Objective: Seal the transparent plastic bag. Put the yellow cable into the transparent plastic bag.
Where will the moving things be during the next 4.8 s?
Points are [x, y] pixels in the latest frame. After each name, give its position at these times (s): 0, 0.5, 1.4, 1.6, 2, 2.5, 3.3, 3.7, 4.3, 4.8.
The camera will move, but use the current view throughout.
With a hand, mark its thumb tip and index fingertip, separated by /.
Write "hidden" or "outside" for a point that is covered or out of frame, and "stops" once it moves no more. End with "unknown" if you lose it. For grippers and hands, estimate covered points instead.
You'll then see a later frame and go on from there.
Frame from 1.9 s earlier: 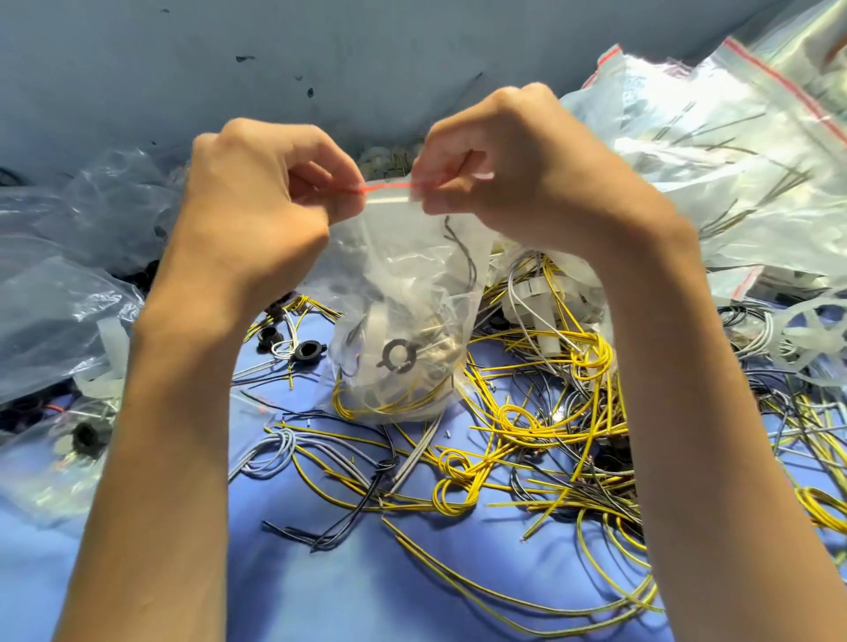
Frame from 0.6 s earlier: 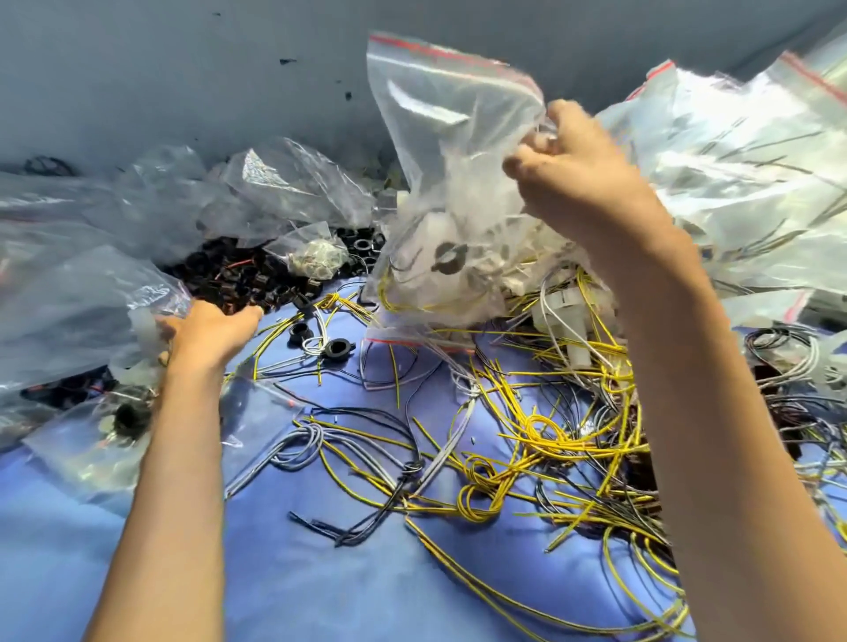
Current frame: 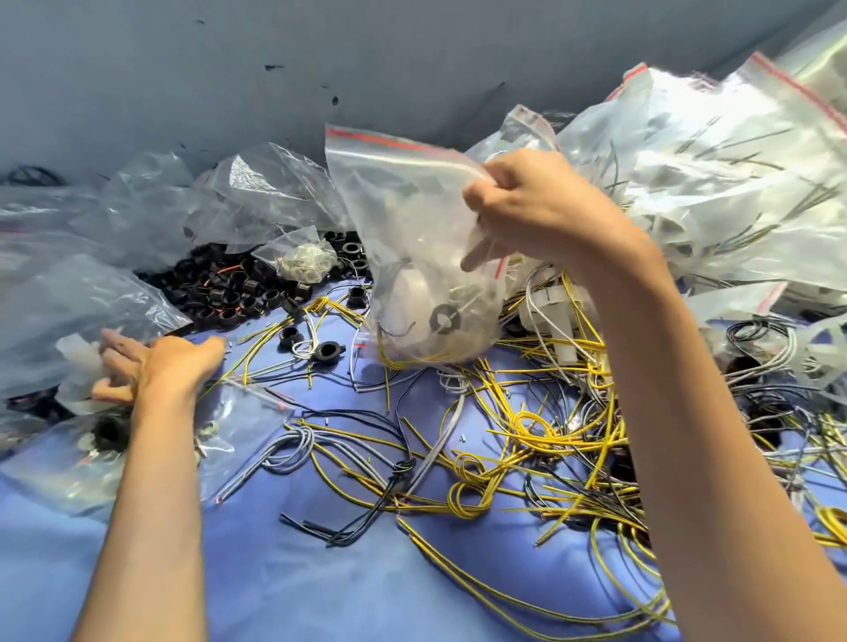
clear zip bag full of parts with a black ring: [422, 252] [375, 240] [332, 156] stops
clear zip bag with red seal: [79, 315] [97, 277] [354, 305] [377, 278] [345, 343] [307, 316] [318, 392] [288, 450] [379, 450] [374, 453]
knotted yellow cable: [592, 364] [592, 364] [592, 364] [592, 364] [592, 364] [592, 364] [592, 364] [592, 364] [584, 357] [541, 326]
knotted yellow cable: hidden hidden hidden hidden hidden hidden hidden hidden [616, 386] [576, 356]
left hand: [211, 362]/[161, 358] [230, 272]/[181, 290] [427, 239]/[395, 244] [367, 169]/[383, 164] [370, 209]/[403, 207] [274, 195]/[271, 220] [410, 278]/[372, 282] [538, 433]/[541, 408] [505, 336]/[512, 342] [478, 300]/[472, 302]
right hand: [473, 192]/[477, 226] [409, 195]/[438, 107] [405, 225]/[423, 229] [415, 219]/[428, 230] [398, 221]/[391, 213] [414, 261]/[410, 264] [435, 296]/[422, 284] [474, 262]/[461, 257] [447, 250]/[452, 270] [453, 312]/[441, 297]

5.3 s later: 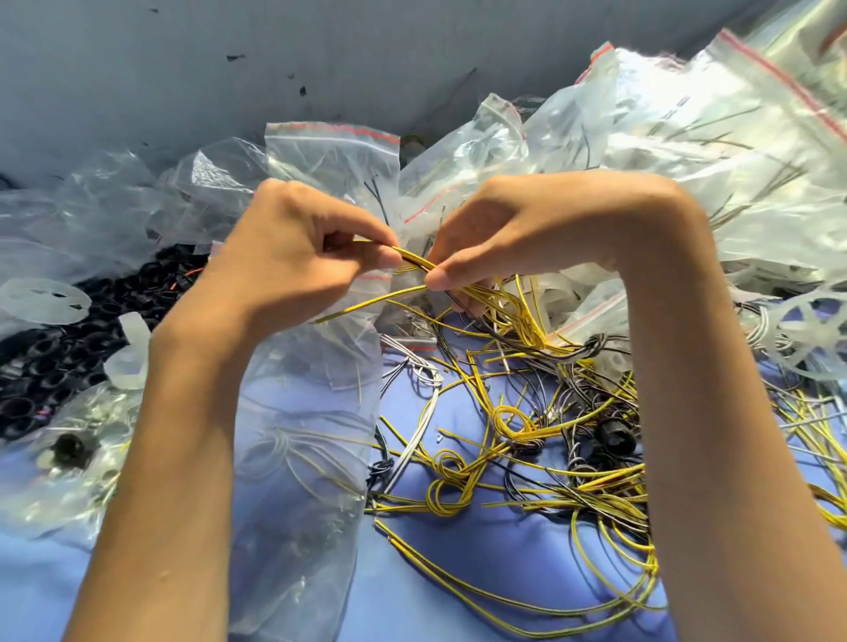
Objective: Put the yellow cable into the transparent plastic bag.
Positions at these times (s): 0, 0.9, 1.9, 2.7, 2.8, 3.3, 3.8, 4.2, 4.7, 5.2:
clear zip bag with red seal: [298, 457] [253, 460] [252, 448] [280, 426] [272, 426] [265, 429] [254, 429] [261, 423] [298, 427] [302, 424]
knotted yellow cable: [492, 302] [442, 274] [494, 179] [328, 155] [310, 144] [308, 151] [316, 154] [301, 243] [334, 281] [341, 230]
knotted yellow cable: [529, 331] [506, 320] [454, 374] [439, 431] stops
left hand: [398, 259]/[406, 256] [327, 232]/[321, 228] [352, 205]/[334, 235] [352, 153]/[384, 218] [327, 145]/[365, 203] [333, 146]/[359, 232] [343, 160]/[353, 247] [330, 109]/[321, 215] [389, 124]/[369, 227] [368, 117]/[348, 220]
right hand: [413, 282]/[434, 296] [443, 318]/[423, 292] [505, 106]/[513, 32] [340, 114]/[348, 125] [326, 130]/[335, 120] [303, 219]/[313, 202] [351, 194]/[338, 204] [339, 232]/[366, 257] [344, 289]/[347, 299] [340, 237]/[393, 258]

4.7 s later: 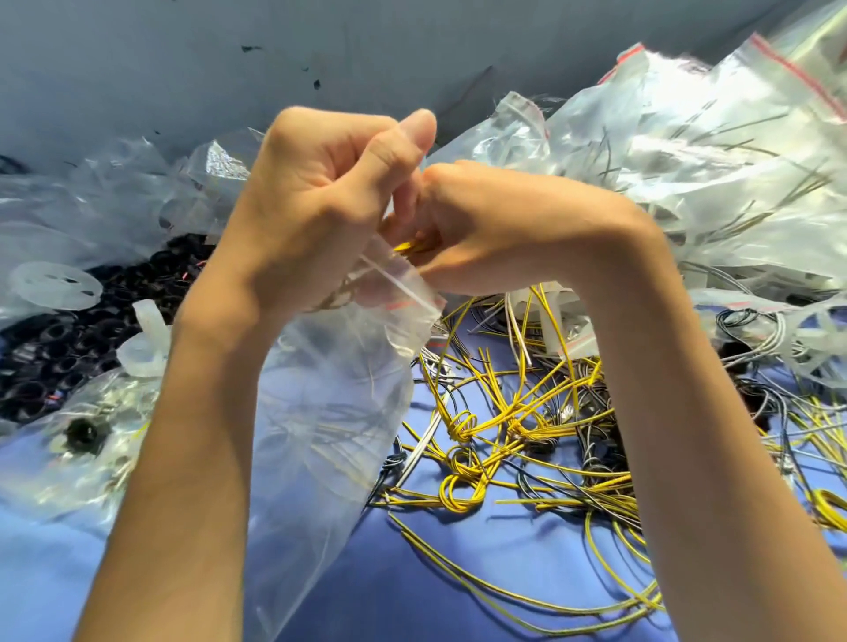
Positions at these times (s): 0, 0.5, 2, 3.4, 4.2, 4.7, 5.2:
clear zip bag with red seal: [324, 417] [328, 414] [319, 406] [320, 407] [307, 405] [319, 405] [319, 409]
knotted yellow cable: [364, 271] [379, 219] [335, 273] [356, 329] [322, 372] [288, 432] [289, 443]
left hand: [426, 115]/[401, 218] [404, 108]/[380, 210] [364, 74]/[358, 173] [370, 87]/[366, 182] [340, 75]/[346, 179] [370, 71]/[366, 173] [357, 44]/[358, 154]
right hand: [369, 281]/[370, 291] [368, 228]/[422, 251] [369, 233]/[368, 215] [428, 204]/[410, 211] [445, 207]/[410, 196] [400, 263]/[380, 274] [406, 263]/[384, 274]

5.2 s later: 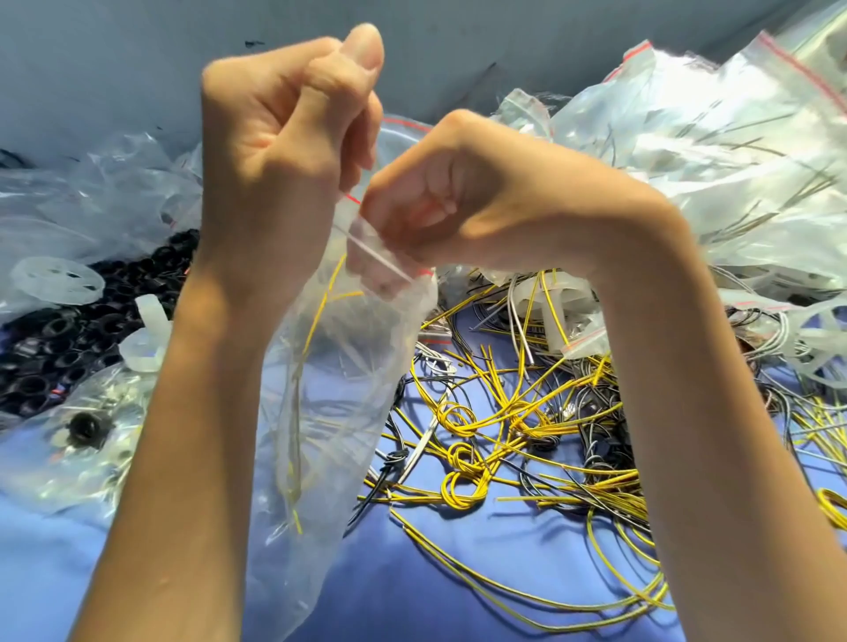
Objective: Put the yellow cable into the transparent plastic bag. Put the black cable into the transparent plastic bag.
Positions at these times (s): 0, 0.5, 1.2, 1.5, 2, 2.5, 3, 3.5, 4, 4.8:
clear zip bag with red seal: [324, 404] [339, 401] [357, 463] [357, 465] [346, 429] [313, 431] [303, 436] [304, 427] [315, 412] [337, 403]
knotted yellow cable: [294, 437] [315, 473] [290, 492] [295, 492] [303, 502] [270, 513] [259, 518] [268, 501] [293, 494] [312, 508]
looped grey cable: [519, 320] [519, 320] [519, 320] [533, 317] [495, 153] [481, 169] [406, 150] [376, 141] [406, 195] [381, 386]
left hand: [365, 37]/[365, 148] [396, 65]/[386, 171] [541, 338]/[529, 314] [524, 328]/[533, 319] [444, 225]/[459, 212] [430, 247]/[418, 229] [423, 244]/[419, 232] [423, 182]/[419, 145] [353, 68]/[365, 184] [382, 63]/[383, 190]
right hand: [411, 259]/[388, 269] [406, 270]/[421, 283] [471, 202]/[471, 217] [472, 196]/[475, 216] [478, 212]/[467, 158] [470, 168]/[484, 189] [423, 131]/[409, 168] [397, 172]/[361, 189] [411, 187]/[407, 202] [379, 286]/[395, 311]

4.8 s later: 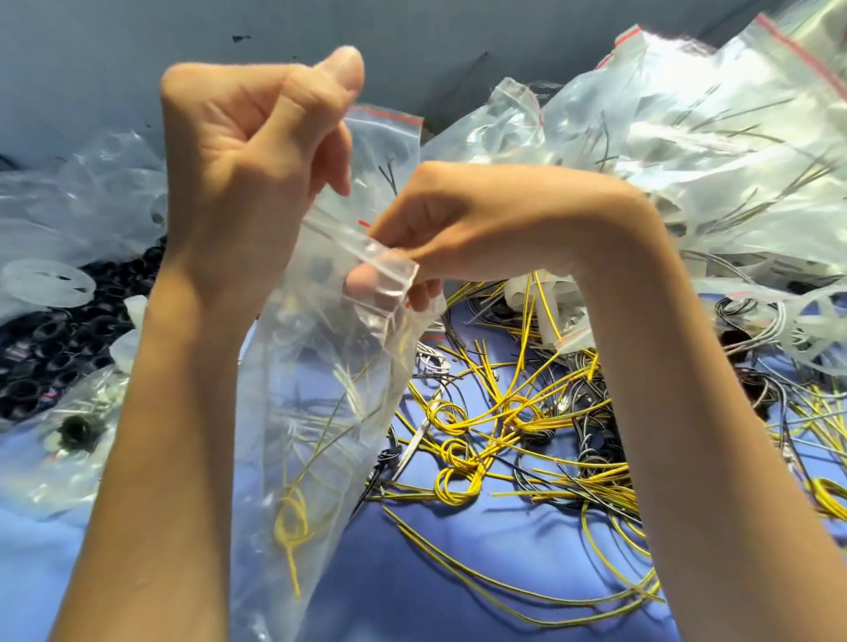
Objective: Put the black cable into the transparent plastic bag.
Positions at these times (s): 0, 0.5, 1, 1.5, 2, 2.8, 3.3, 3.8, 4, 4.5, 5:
clear zip bag with red seal: [318, 404] [326, 420] [299, 409] [294, 414] [298, 418] [308, 422] [298, 410] [365, 362] [377, 339] [253, 299] [320, 372]
knotted yellow cable: [292, 511] [292, 521] [296, 509] [291, 502] [291, 505] [295, 506] [290, 510] [368, 464] [380, 444] [213, 359] [250, 431]
looped grey cable: [355, 387] [346, 409] [317, 397] [284, 397] [286, 400] [291, 399] [291, 401] hidden hidden hidden [311, 379]
left hand: [354, 50]/[358, 183] [396, 118]/[378, 212] [344, 128]/[305, 213] [332, 119]/[308, 196] [355, 126]/[324, 200] [383, 141]/[348, 211] [351, 92]/[340, 191] [360, 165]/[361, 193] [321, 190]/[315, 217] [281, 138]/[308, 131] [323, 254]/[393, 276]
right hand: [363, 283]/[381, 307] [402, 279]/[380, 300] [366, 239]/[366, 250] [387, 346]/[368, 297] [370, 328]/[370, 292] [363, 313]/[406, 294] [365, 259]/[343, 246] [413, 187]/[403, 194] [419, 167]/[413, 169] [343, 286]/[361, 279] [468, 209]/[473, 206]

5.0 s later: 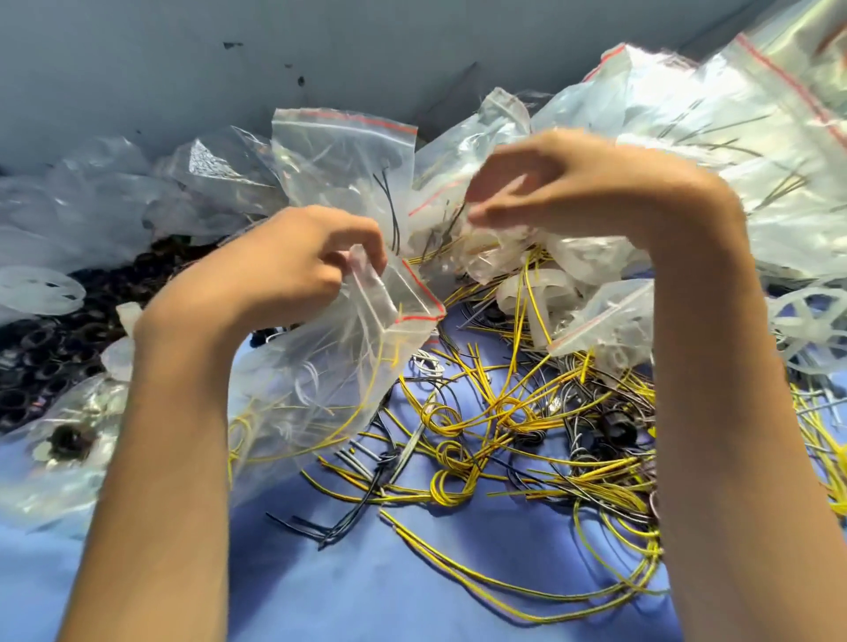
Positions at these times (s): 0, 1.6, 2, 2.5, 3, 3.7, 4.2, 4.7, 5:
clear zip bag with red seal: [318, 377] [321, 392] [308, 376] [320, 363] [317, 352] [327, 386] [325, 386] [325, 404] [314, 410]
white spoked plastic wheel: [809, 328] [446, 285] [434, 308] [322, 382] [309, 383] [326, 392] [327, 393] [332, 393] [317, 386]
white plastic disc with stem: [536, 299] [536, 299] [536, 299] [536, 299] [536, 299] [536, 298] [526, 252] [479, 231] [393, 284]
left hand: [319, 261]/[389, 282] [361, 281]/[381, 304] [363, 264]/[362, 289] [358, 241]/[380, 251] [326, 207]/[344, 219] [363, 253]/[383, 266] [363, 258]/[368, 280] [369, 296]/[385, 312] [349, 272]/[394, 268]
right hand: [461, 217]/[466, 213] [428, 235]/[417, 230] [425, 255]/[428, 256] [374, 272]/[377, 282] [395, 274]/[389, 288] [547, 296]/[542, 263] [520, 200]/[495, 203] [495, 191]/[457, 190] [405, 238]/[380, 250]

